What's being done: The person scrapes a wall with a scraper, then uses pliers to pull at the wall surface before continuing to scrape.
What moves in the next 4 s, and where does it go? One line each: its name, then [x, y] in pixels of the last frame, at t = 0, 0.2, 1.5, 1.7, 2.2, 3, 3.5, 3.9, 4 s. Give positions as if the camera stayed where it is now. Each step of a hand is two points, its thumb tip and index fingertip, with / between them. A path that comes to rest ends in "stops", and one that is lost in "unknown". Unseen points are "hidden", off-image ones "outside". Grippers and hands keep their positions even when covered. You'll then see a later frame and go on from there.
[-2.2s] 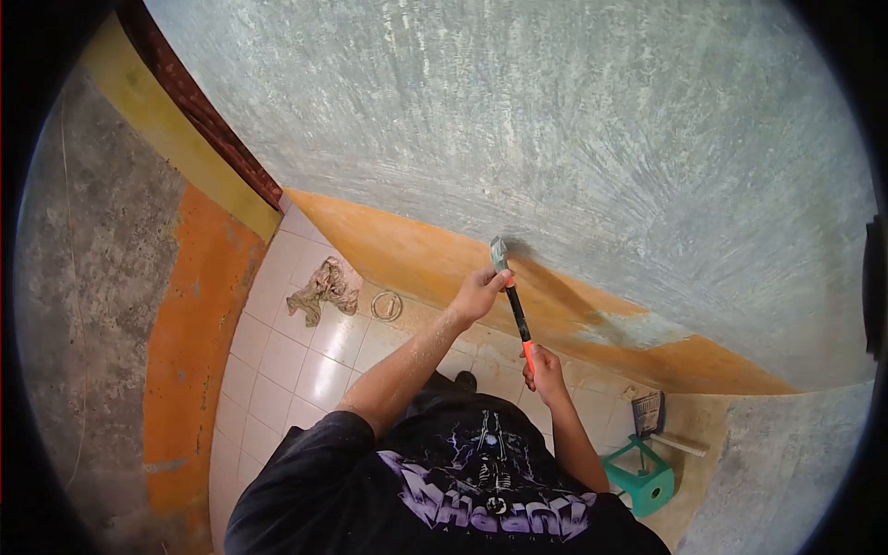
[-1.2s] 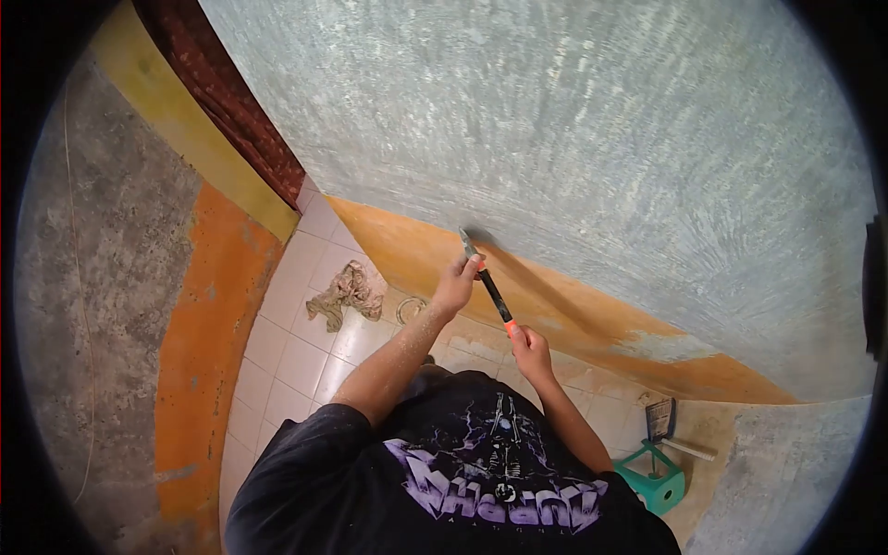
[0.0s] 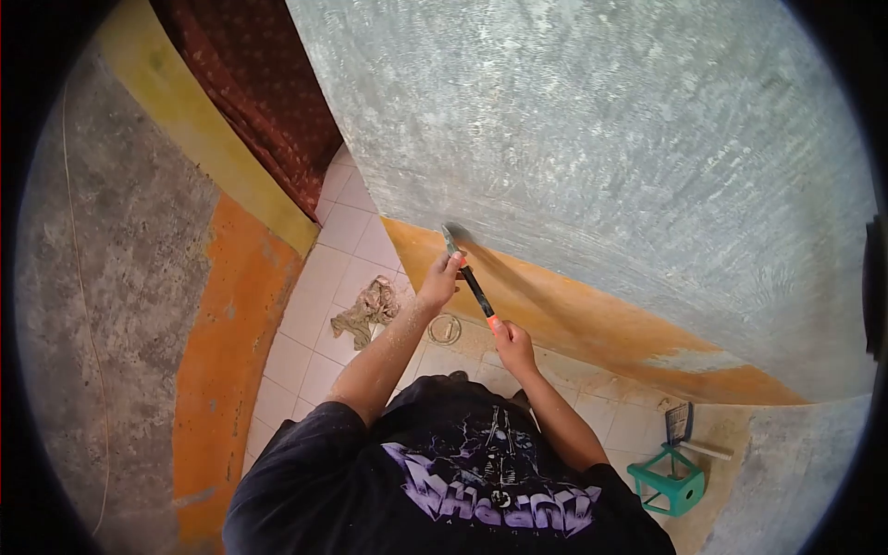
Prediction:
wall scraper with black and orange handle: [476, 289] [458, 283] [547, 357] [612, 407] [682, 445] [738, 464] [757, 457] [766, 435] [766, 434]
left hand: [459, 254]/[464, 256] [440, 247]/[446, 250] [533, 315]/[538, 325] [612, 367]/[612, 378] [700, 418]/[696, 426] [750, 440]/[747, 447] [768, 437]/[765, 437] [776, 421]/[769, 420] [775, 420]/[768, 418]
right hand: [496, 321]/[495, 337] [478, 314]/[479, 331] [553, 397]/[554, 400] [604, 446]/[604, 441] [663, 477]/[657, 474] [727, 488]/[721, 487] [748, 479]/[744, 477] [762, 455]/[757, 457] [763, 453]/[758, 456]

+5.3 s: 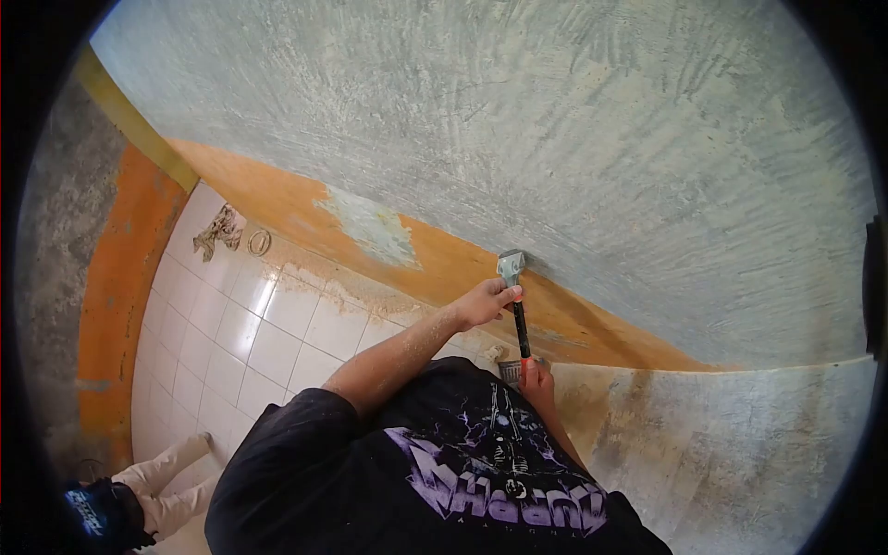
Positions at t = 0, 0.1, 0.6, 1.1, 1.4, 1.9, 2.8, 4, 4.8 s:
wall scraper with black and orange handle: [520, 323] [521, 323] [511, 319] [509, 322] [493, 314] [493, 315] [481, 303] [475, 299] [434, 279]
left hand: [518, 288]/[521, 296] [518, 289]/[521, 295] [509, 285]/[513, 293] [506, 285]/[510, 293] [493, 279]/[498, 288] [489, 279]/[494, 288] [473, 266]/[478, 280] [467, 264]/[473, 278] [423, 244]/[432, 255]
right hand: [529, 361]/[519, 375] [532, 360]/[522, 372] [523, 357]/[519, 364] [515, 361]/[508, 372] [502, 357]/[493, 370] [498, 357]/[491, 371] [497, 342]/[492, 356] [492, 339]/[492, 354] [452, 317]/[455, 332]

